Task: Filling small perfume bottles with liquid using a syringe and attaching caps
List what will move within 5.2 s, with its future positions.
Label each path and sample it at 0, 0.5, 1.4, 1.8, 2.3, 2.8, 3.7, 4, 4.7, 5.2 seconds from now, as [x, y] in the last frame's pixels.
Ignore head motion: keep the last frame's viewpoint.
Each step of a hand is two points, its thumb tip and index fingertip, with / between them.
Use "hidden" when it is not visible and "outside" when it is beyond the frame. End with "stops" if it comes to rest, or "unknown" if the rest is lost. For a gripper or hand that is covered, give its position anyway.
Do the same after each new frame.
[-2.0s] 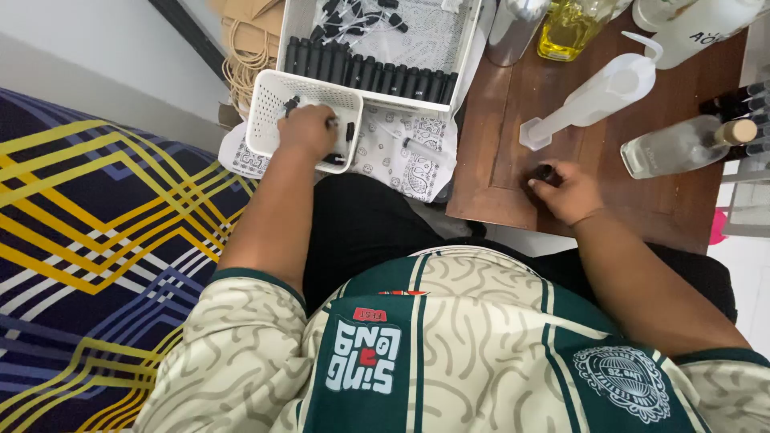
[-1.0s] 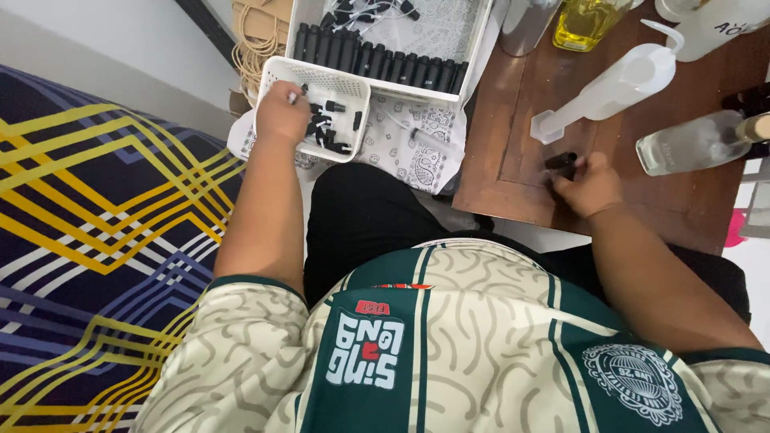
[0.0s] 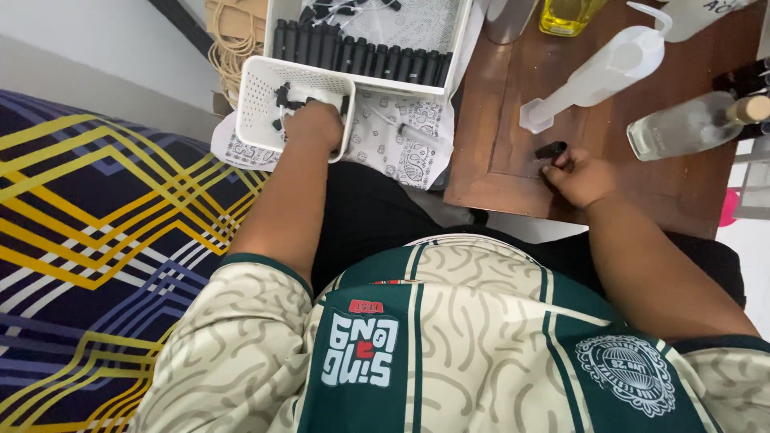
black spray pump with white dip tube: hidden hidden [287, 83] [403, 85] [543, 182] [567, 167] [552, 168] [550, 173] [548, 175] [542, 175]
left hand: [332, 120]/[328, 122] [322, 120]/[323, 120] [299, 71]/[298, 82] [404, 40]/[406, 52] [562, 148]/[558, 157] [554, 141]/[550, 152] [571, 169]/[570, 161] [573, 174]/[574, 167] [570, 173]/[572, 167] [556, 182]/[561, 149]
right hand: [546, 170]/[557, 167] [545, 168]/[558, 164] [548, 171]/[558, 165] [538, 196]/[571, 197] [558, 185]/[572, 158] [592, 198]/[585, 188] [600, 174]/[601, 172] [594, 179]/[596, 177] [587, 179]/[589, 179] [572, 188]/[571, 188]

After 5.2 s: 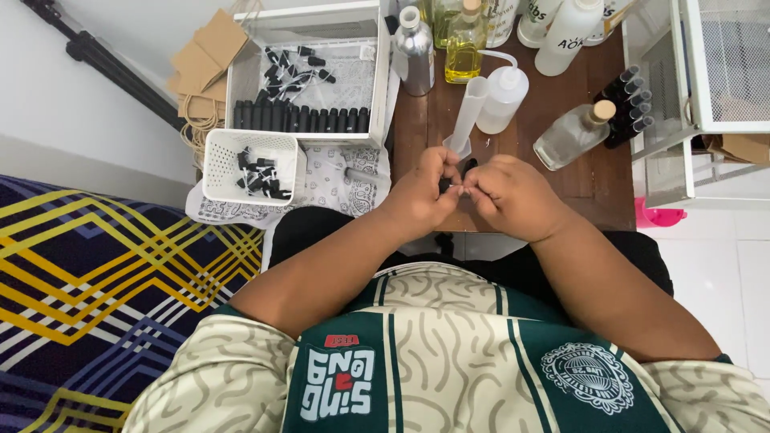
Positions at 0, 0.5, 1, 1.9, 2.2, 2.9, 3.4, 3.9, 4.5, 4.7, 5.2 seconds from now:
small black perfume bottle: [470, 165] [470, 165] [470, 165] [470, 165] [470, 165] [470, 165] [468, 171] [446, 190] [451, 213] [451, 220] [444, 213]
black spray pump with white dip tube: [445, 184] [440, 181] [441, 182] [415, 161] [441, 189] [490, 165] [474, 174] [472, 188] [563, 153] [554, 153] [479, 181]
left hand: [457, 188]/[453, 160] [453, 182]/[448, 156] [455, 182]/[449, 159] [430, 161]/[423, 147] [440, 179]/[439, 171] [444, 178]/[443, 171] [429, 180]/[428, 174] [459, 202]/[458, 167] [468, 228]/[466, 212] [468, 234]/[468, 215] [465, 226]/[464, 210]
right hand: [471, 191]/[470, 191] [476, 183]/[476, 182] [469, 183]/[469, 186] [497, 149]/[507, 127] [438, 203]/[432, 174] [487, 176]/[492, 156] [472, 179]/[475, 165] [447, 199]/[446, 177] [615, 123]/[563, 143] [601, 119]/[553, 139] [488, 182]/[465, 174]

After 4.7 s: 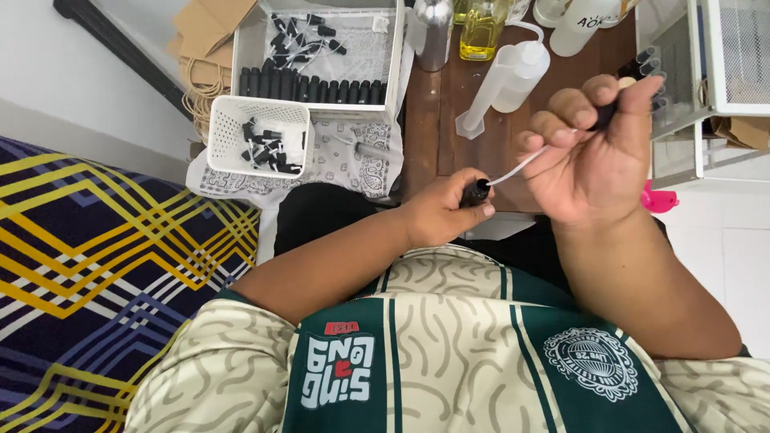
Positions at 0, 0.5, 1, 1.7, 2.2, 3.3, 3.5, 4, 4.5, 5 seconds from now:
small black perfume bottle: [474, 194] [467, 189] [457, 189] [452, 196] [454, 201] [458, 192] [460, 172] [467, 178] [457, 195] [461, 200]
black spray pump with white dip tube: [603, 117] [517, 148] [476, 162] [470, 179] [475, 177] [482, 174] [471, 162] [479, 170] [471, 170] [481, 180]
left hand: [490, 209]/[489, 191] [486, 201]/[484, 186] [472, 201]/[474, 187] [471, 213]/[465, 188] [464, 174]/[467, 192] [476, 194]/[476, 170] [456, 169]/[460, 184] [461, 175]/[465, 177] [452, 156]/[464, 179] [462, 212]/[470, 212]
right hand: [654, 81]/[607, 100] [528, 148]/[500, 143] [475, 175]/[458, 164] [456, 201]/[467, 182] [458, 200]/[475, 180] [461, 183]/[506, 191] [471, 172]/[479, 159] [465, 185]/[470, 170] [466, 191]/[449, 163] [482, 209]/[466, 183]

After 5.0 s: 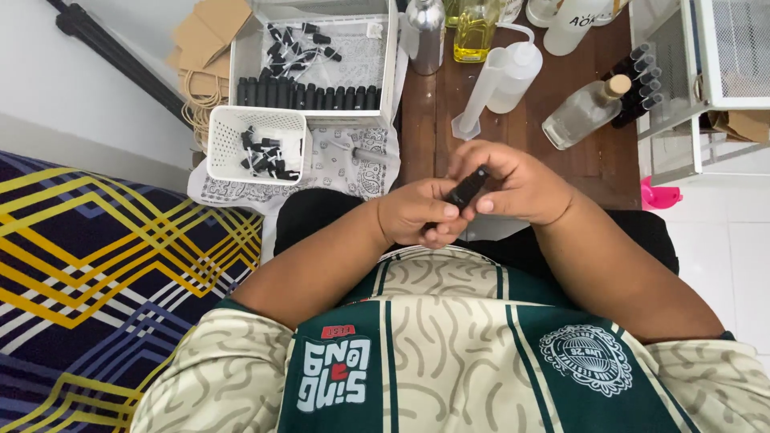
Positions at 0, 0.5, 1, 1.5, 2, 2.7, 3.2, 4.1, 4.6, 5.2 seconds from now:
small black perfume bottle: [452, 202] [457, 190] [461, 209] [464, 190] hidden hidden [435, 168] [438, 168] [445, 169] [536, 143]
black spray pump with white dip tube: [475, 180] [481, 172] [477, 204] [479, 182] [480, 186] [483, 158] [458, 153] [461, 154] [467, 148] [563, 112]
left hand: [458, 212]/[466, 212] [472, 210]/[471, 209] [466, 255]/[473, 242] [411, 249]/[412, 242] [452, 215]/[447, 212] [485, 178]/[472, 185] [457, 169]/[448, 160] [452, 175]/[443, 149] [461, 177]/[447, 150] [310, 162]/[336, 164]
right hand: [477, 209]/[461, 183] [467, 204]/[457, 176] [426, 218]/[401, 219] [432, 193]/[429, 203] [432, 193]/[434, 207] [445, 147]/[442, 180] [468, 153]/[457, 139] [469, 151]/[469, 146] [459, 152]/[447, 142] [582, 97]/[548, 118]

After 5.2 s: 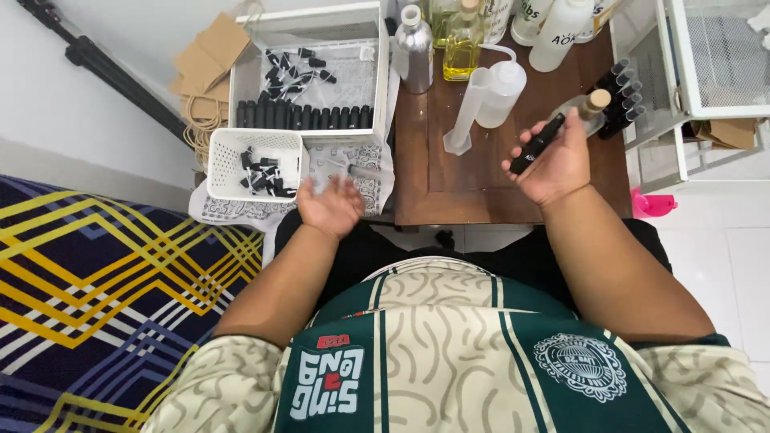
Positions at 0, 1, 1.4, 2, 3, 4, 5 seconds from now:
small black perfume bottle: [528, 155] [526, 126] hidden hidden [562, 130] [504, 144] [518, 149]
black spray pump with white dip tube: [552, 125] [531, 98] hidden hidden [576, 103] [527, 116] [525, 140]
left hand: [310, 179]/[335, 180] [321, 167]/[347, 164] [321, 166]/[348, 164] [321, 165]/[348, 163] [321, 165]/[347, 163] [322, 166]/[350, 163] [254, 134]/[249, 129]
right hand: [570, 110]/[538, 131] [531, 90]/[530, 95] [566, 57]/[559, 75] [593, 48]/[588, 60] [577, 101]/[574, 110] [540, 97]/[519, 114] [505, 151]/[524, 136]

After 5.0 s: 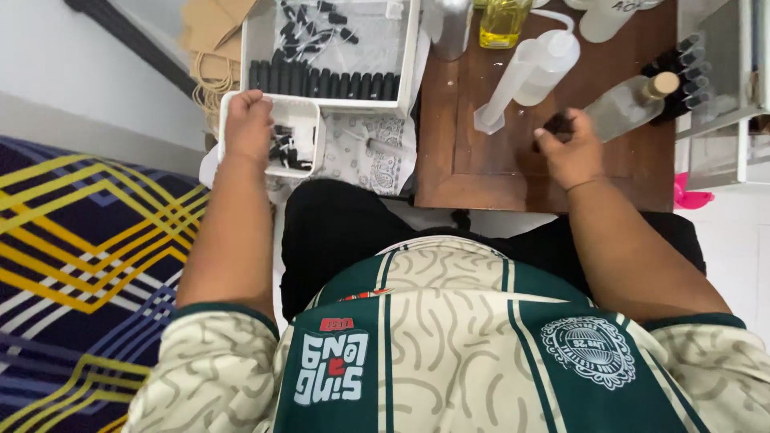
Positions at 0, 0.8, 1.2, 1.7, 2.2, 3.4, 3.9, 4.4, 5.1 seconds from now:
small black perfume bottle: [553, 130] [548, 141] [546, 140] [547, 141] [548, 141] [549, 146] [545, 146] [520, 141] hidden
black spray pump with white dip tube: [563, 120] [555, 128] [552, 125] [555, 126] [556, 123] [559, 131] [553, 129] [515, 122] hidden
left hand: [268, 100]/[261, 94] [310, 150]/[313, 147] [308, 152]/[299, 141] [314, 155]/[304, 133] [290, 128]/[281, 124] [270, 118]/[267, 123] [283, 133]/[278, 137] [394, 107]/[392, 82] [512, 187]/[505, 193]
right hand: [539, 131]/[562, 116] [533, 144]/[544, 136] [532, 143]/[544, 142] [530, 146]/[541, 145] [532, 145]/[542, 144] [534, 151]/[541, 142] [532, 154]/[538, 145] [515, 159]/[519, 121] [489, 175]/[491, 185]

